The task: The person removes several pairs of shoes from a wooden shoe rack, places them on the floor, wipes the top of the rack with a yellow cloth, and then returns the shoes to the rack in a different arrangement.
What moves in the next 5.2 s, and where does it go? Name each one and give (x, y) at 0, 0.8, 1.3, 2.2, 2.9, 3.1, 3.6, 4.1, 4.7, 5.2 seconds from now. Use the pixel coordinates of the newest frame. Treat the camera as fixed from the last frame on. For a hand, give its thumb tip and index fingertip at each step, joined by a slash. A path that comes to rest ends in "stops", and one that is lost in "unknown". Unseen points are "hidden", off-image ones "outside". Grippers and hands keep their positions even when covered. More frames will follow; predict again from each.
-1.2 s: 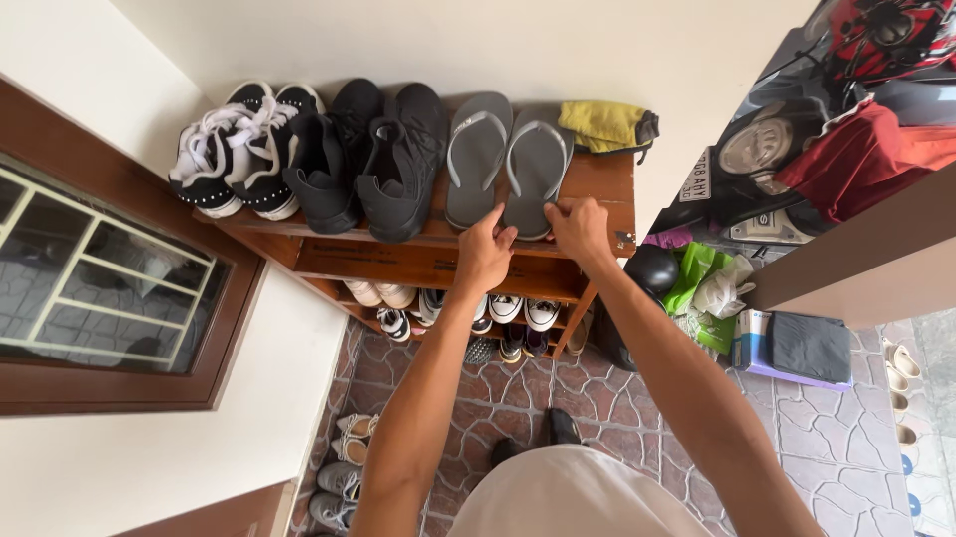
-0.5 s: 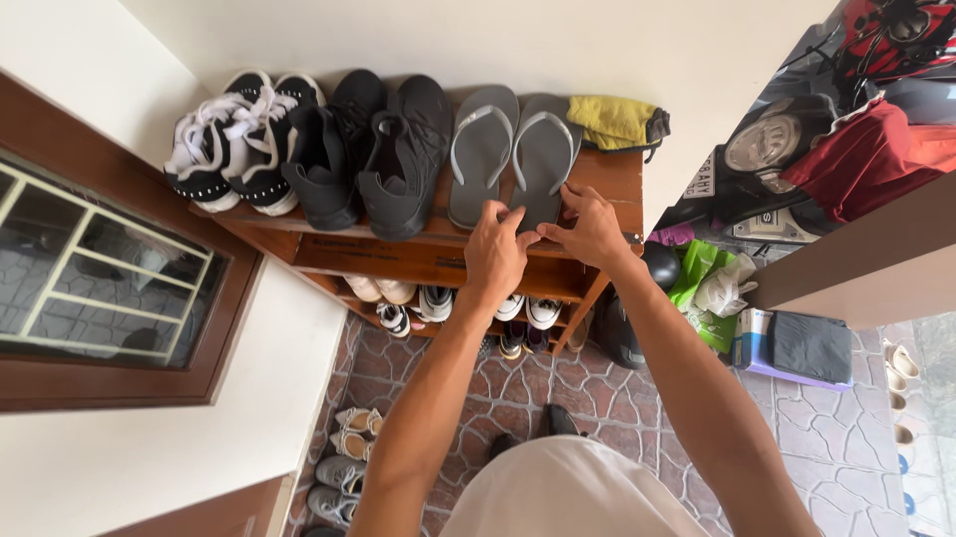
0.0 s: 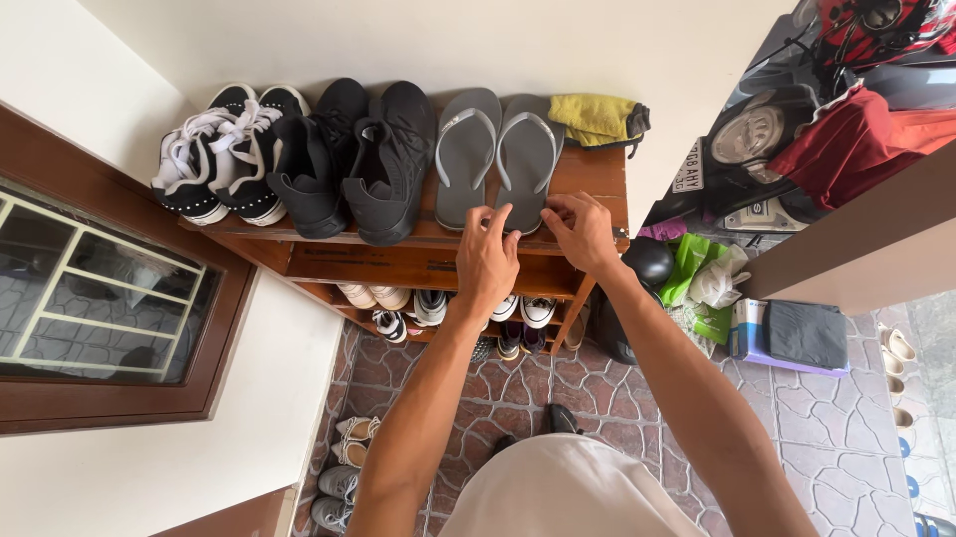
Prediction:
yellow cloth: (597, 119) (588, 123) (598, 187) (297, 404) (302, 279) (329, 278) (323, 273) (333, 241) (361, 218) (355, 207)
left hand: (519, 233)/(508, 207) (524, 241)/(523, 219) (516, 243)/(515, 226) (346, 408)/(325, 376) (346, 282)/(326, 256) (373, 285)/(357, 252) (356, 278)/(348, 251) (358, 244)/(346, 218) (385, 225)/(387, 202) (379, 210)/(372, 185)
right hand: (545, 213)/(548, 201) (608, 143)/(612, 131) (652, 158)/(660, 152) (320, 413)/(331, 383) (392, 260)/(400, 238) (397, 255)/(405, 234) (400, 260)/(408, 240) (411, 259)/(414, 233) stops

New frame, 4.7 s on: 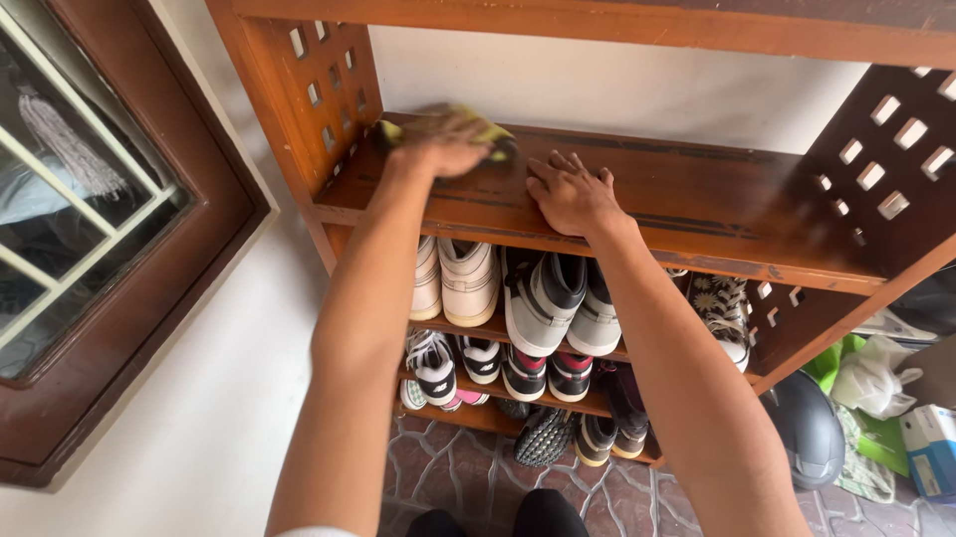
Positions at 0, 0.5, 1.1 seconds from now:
yellow cloth: (448, 136) (438, 128) (397, 157)
left hand: (487, 146)/(486, 128) (477, 128)/(466, 107) (446, 159)/(422, 129)
right hand: (533, 182)/(534, 161) (542, 177)/(538, 158) (541, 175)/(556, 192)

